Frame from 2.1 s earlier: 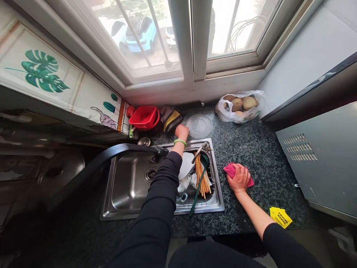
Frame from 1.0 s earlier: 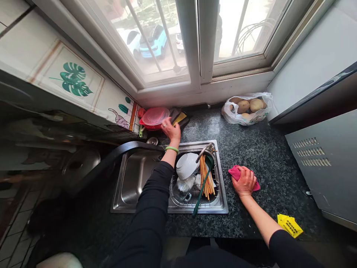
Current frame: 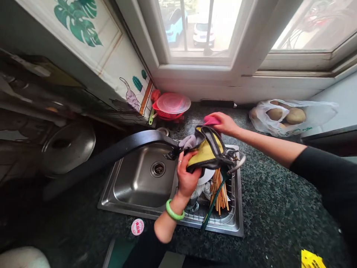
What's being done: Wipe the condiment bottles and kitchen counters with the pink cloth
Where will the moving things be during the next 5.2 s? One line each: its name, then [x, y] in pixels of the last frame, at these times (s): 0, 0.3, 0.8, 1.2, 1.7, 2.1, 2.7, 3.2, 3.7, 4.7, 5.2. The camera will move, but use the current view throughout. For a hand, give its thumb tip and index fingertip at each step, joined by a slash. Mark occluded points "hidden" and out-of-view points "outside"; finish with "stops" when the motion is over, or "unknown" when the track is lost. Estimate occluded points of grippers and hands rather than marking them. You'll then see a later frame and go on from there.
pink cloth: [212, 121] [176, 128] [195, 122] [196, 116] [224, 114] [214, 127] [237, 123] [283, 140] [310, 159] [325, 203] [319, 220]
bunch of yellow and gray rags: [204, 150] [193, 161] [195, 156] [197, 153] [207, 121] [204, 108] [200, 112] [202, 112] stops
left hand: [197, 165]/[196, 154] [186, 175]/[184, 166] [186, 169]/[185, 158] [188, 166]/[187, 155] [203, 133]/[203, 123] [202, 117]/[201, 108] [205, 124]/[204, 114] [215, 124]/[207, 115] [237, 179]/[241, 171] outside/[331, 266] outside
right hand: [208, 125]/[206, 118] [175, 140]/[166, 138] [198, 129]/[192, 127] [197, 121]/[190, 119] [218, 121]/[212, 116] [215, 132]/[204, 129] [232, 128]/[226, 122] [284, 147]/[276, 137] [304, 167]/[302, 156] [311, 206]/[314, 191] [318, 226]/[303, 210]

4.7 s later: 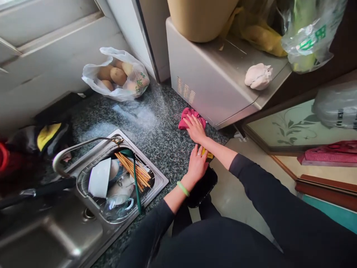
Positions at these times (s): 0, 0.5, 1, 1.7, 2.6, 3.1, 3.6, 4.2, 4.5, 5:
pink cloth: [191, 119] [193, 132] [218, 137] [190, 127] [188, 144] [188, 143] [187, 142] [152, 134] [171, 145] [187, 140]
yellow packets: [208, 153] [208, 156] [205, 155] [172, 165] outside outside outside outside outside hidden
left hand: [206, 163]/[207, 150] [211, 162]/[210, 154] [203, 162]/[206, 154] [172, 169]/[171, 165] outside outside outside [136, 170]/[133, 161] [162, 170]/[157, 161] [171, 173]/[165, 161]
right hand: [188, 128]/[183, 118] [194, 136]/[185, 135] [218, 144]/[218, 133] [184, 134]/[179, 125] [187, 153]/[176, 144] [186, 153]/[175, 144] [187, 151]/[176, 143] [151, 145]/[141, 140] [176, 144]/[170, 149] [190, 143]/[180, 141]

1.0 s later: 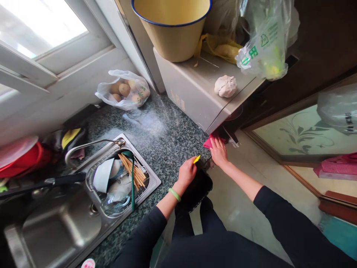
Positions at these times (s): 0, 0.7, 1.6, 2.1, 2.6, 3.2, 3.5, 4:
pink cloth: [210, 142] [183, 132] [179, 147] [179, 147] [179, 146] [148, 138] [163, 148] [179, 144]
yellow packets: [197, 159] [161, 166] outside outside outside outside outside hidden
left hand: [193, 165]/[197, 158] [157, 169]/[159, 166] outside outside outside [127, 168]/[124, 160] [153, 171]/[150, 162] [163, 175]/[159, 164]
right hand: [210, 148]/[210, 138] [177, 139]/[173, 130] [179, 156]/[167, 147] [179, 156]/[167, 148] [179, 154]/[169, 147] [147, 148]/[139, 144] [168, 147]/[162, 152] [182, 147]/[173, 144]

